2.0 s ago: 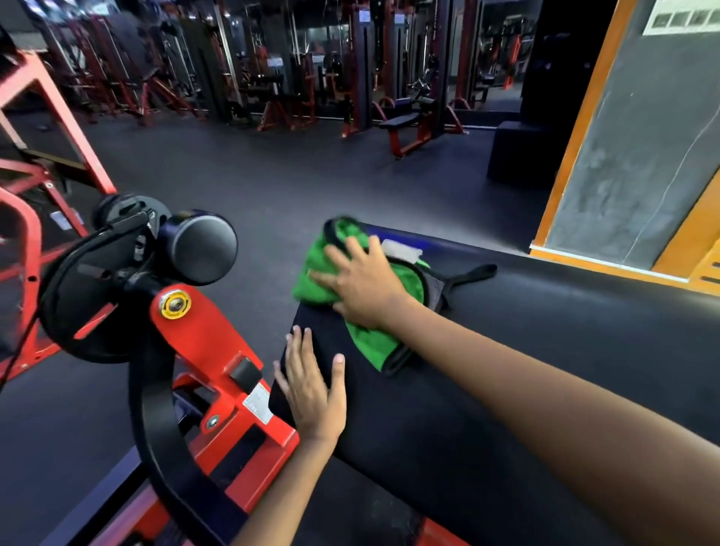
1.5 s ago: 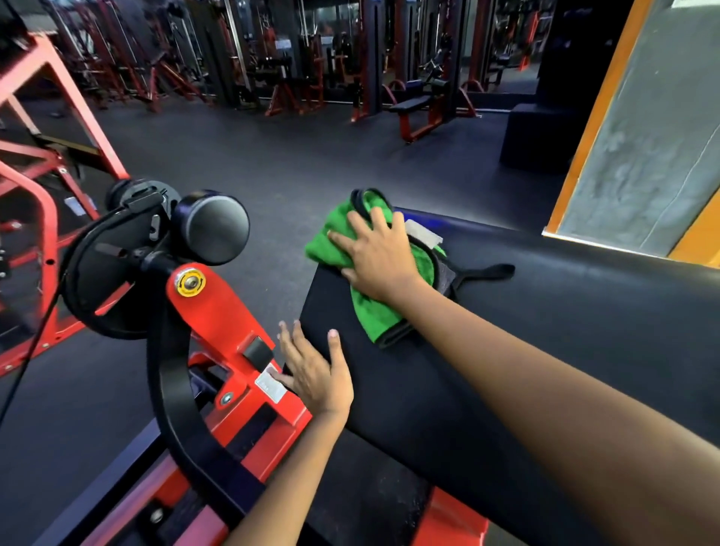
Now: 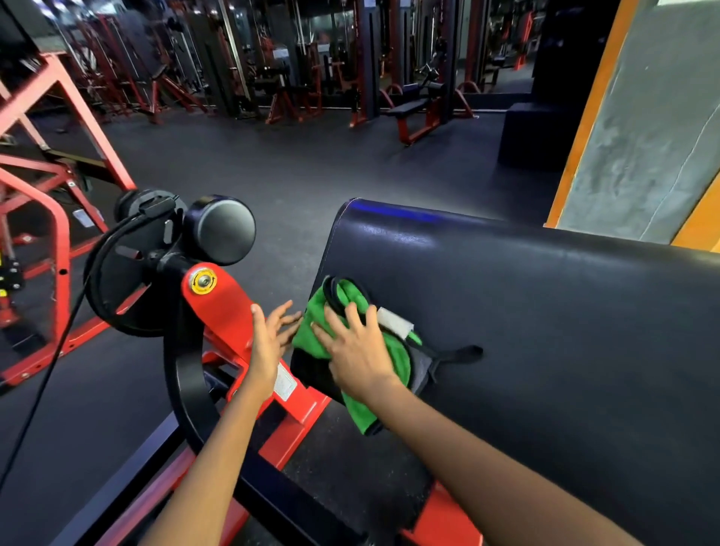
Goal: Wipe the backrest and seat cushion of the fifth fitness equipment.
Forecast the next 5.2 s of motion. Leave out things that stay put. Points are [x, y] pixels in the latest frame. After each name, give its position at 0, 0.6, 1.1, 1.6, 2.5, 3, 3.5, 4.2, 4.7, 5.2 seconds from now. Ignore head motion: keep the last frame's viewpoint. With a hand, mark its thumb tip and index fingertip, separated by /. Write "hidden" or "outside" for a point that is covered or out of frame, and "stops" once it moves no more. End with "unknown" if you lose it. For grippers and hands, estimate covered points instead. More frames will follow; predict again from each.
green microfiber cloth with black trim: [358, 347] [369, 361] [395, 363] [419, 376] [466, 353] [486, 344] [514, 354] [609, 383] [663, 372] [712, 389]
left hand: [252, 307]/[289, 303] [319, 309]/[311, 316] [347, 290]/[338, 268] [353, 301]/[336, 274] [373, 307]/[337, 283] [385, 315]/[374, 293] [391, 316]/[375, 291] [470, 307]/[434, 267] [482, 311]/[452, 272] [492, 310]/[451, 272]
right hand: [326, 356]/[311, 316] [335, 373]/[317, 342] [363, 378]/[343, 342] [384, 389]/[362, 347] [433, 374]/[422, 324] [447, 368]/[432, 317] [470, 374]/[451, 323] [549, 391]/[531, 330] [597, 379]/[585, 314] [638, 392]/[631, 320]

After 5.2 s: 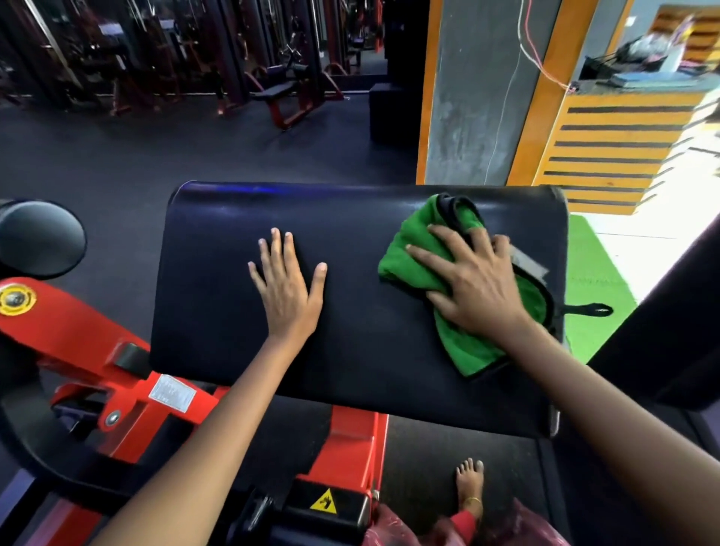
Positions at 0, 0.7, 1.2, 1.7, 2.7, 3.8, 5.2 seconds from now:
green microfiber cloth with black trim: [464, 281] [485, 338] [480, 350] [462, 373] [519, 411] [563, 398] [592, 358]
left hand: [321, 261]/[287, 236] [386, 266]/[362, 231] [377, 266]/[358, 232] [380, 266]/[361, 232] [381, 267]/[360, 233] [531, 247]/[517, 209] [520, 251]/[508, 212]
right hand: [427, 297]/[412, 245] [448, 360]/[420, 307] [447, 372]/[416, 316] [428, 397]/[401, 340] [485, 424]/[454, 370] [555, 366]/[565, 328] [556, 326]/[603, 284]

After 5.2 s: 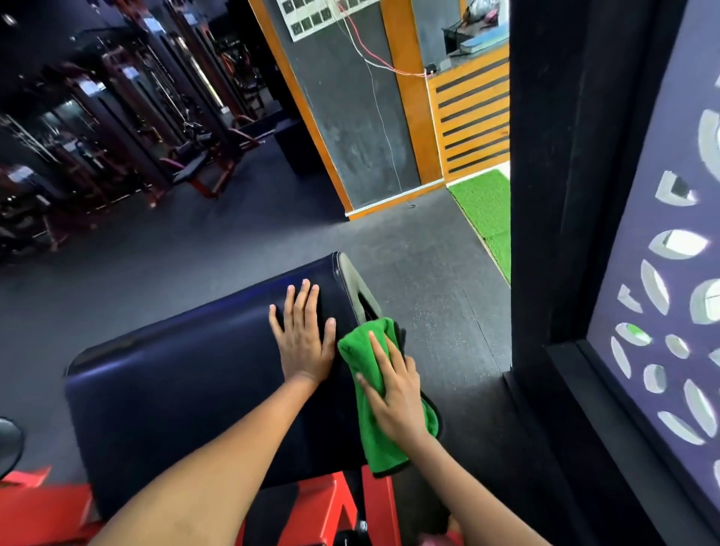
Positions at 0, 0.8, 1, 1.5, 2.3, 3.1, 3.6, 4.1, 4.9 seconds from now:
green microfiber cloth with black trim: [382, 392] [390, 406] [362, 329] [355, 296] [369, 298] [387, 327] [367, 275] [349, 260] [268, 284]
left hand: [327, 316]/[311, 287] [328, 316]/[313, 287] [327, 311]/[310, 286] [334, 271]/[330, 255] [338, 269]/[330, 253] [344, 267]/[329, 256] [340, 261]/[311, 256] [276, 281]/[274, 273] [179, 315]/[160, 316]
right hand: [357, 374]/[372, 331] [367, 382]/[382, 341] [338, 305]/[349, 270] [341, 263]/[340, 257] [352, 268]/[349, 266] [375, 300]/[374, 308] [347, 250]/[336, 239] [313, 271]/[294, 260] [253, 306]/[223, 312]

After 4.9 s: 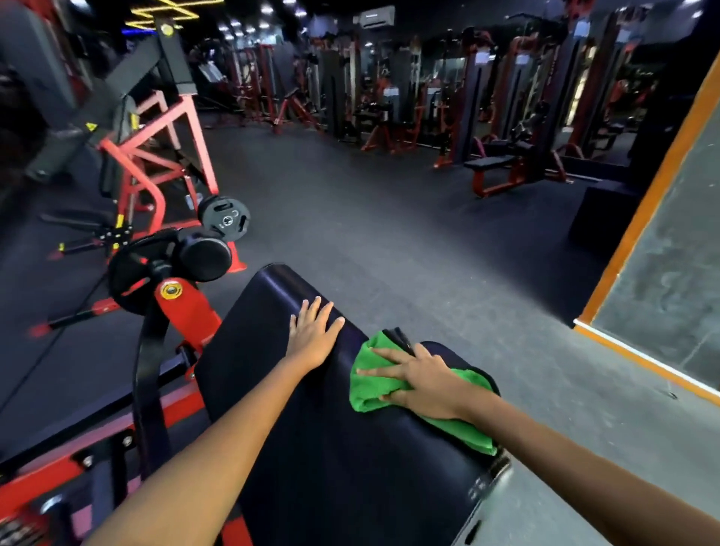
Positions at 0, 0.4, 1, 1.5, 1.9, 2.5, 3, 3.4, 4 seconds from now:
green microfiber cloth with black trim: [411, 388] [364, 342] [325, 306] [305, 288] [313, 297] [443, 396] [489, 432] [505, 441] [470, 457]
left hand: [337, 317]/[329, 300] [312, 305]/[306, 291] [280, 286]/[269, 288] [290, 299]/[267, 297] [330, 323]/[299, 312] [444, 391]/[400, 403] [453, 397]/[440, 399] [460, 386]/[449, 395] [485, 378]/[427, 386]
right hand: [379, 392]/[355, 367] [339, 340]/[320, 324] [303, 298]/[289, 287] [284, 284]/[271, 274] [294, 290]/[280, 281] [433, 399]/[403, 372] [500, 463]/[471, 425] [520, 466]/[472, 437] [445, 435]/[422, 411]

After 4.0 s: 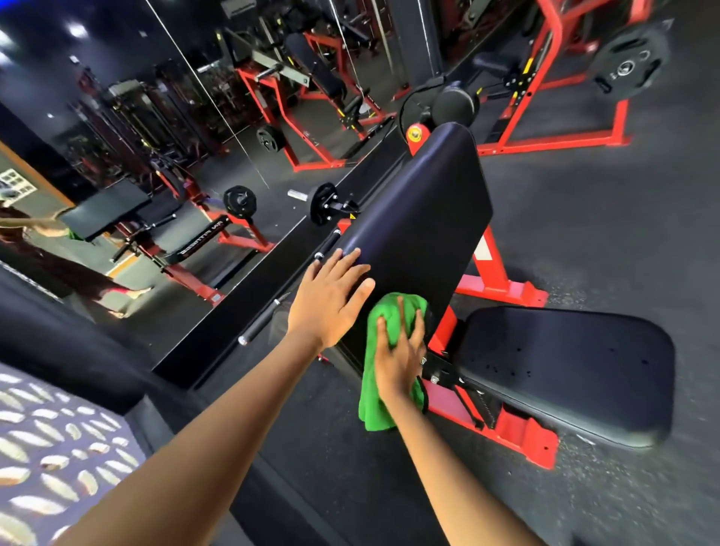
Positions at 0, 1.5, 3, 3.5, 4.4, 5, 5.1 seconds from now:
green microfiber cloth with black trim: [393, 358] [397, 305] [406, 296] [417, 277] [433, 293] [436, 276] [436, 249]
left hand: [368, 279]/[368, 262] [395, 212]/[371, 221] [410, 201]/[393, 194] [413, 205]/[398, 189] [432, 172]/[424, 155] [438, 161]/[422, 150] [434, 162]/[422, 150]
right hand: [377, 317]/[399, 298] [400, 261]/[413, 258] [403, 257]/[410, 262] [407, 239]/[413, 237] [432, 252]/[435, 258] [442, 238]/[449, 244] [435, 215]/[447, 208]

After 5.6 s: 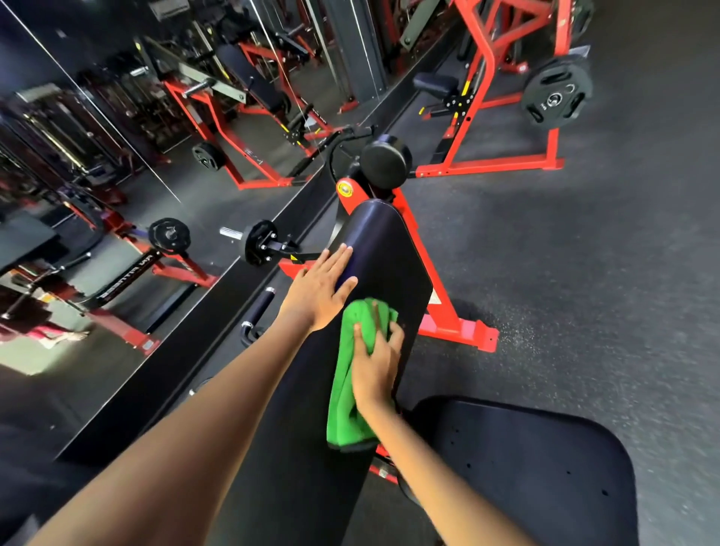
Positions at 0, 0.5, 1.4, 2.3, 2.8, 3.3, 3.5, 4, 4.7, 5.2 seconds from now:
green microfiber cloth with black trim: [360, 371] [372, 356] [396, 297] [418, 299] [398, 288] [396, 290] [392, 324] [458, 422] outside [492, 489]
left hand: [353, 277]/[349, 246] [359, 235]/[349, 247] [382, 225]/[376, 203] [381, 223]/[373, 198] [381, 224]/[373, 199] [382, 223]/[373, 200] [377, 219]/[357, 214] [463, 394]/[470, 388] outside/[495, 537] [491, 523]/[463, 505]
right hand: [357, 324]/[370, 315] [367, 313]/[382, 304] [391, 258]/[401, 260] [420, 264]/[426, 270] [394, 252]/[402, 255] [383, 254]/[394, 241] [386, 284]/[391, 281] [421, 339]/[425, 355] [508, 524]/[508, 518] [511, 471]/[469, 421]

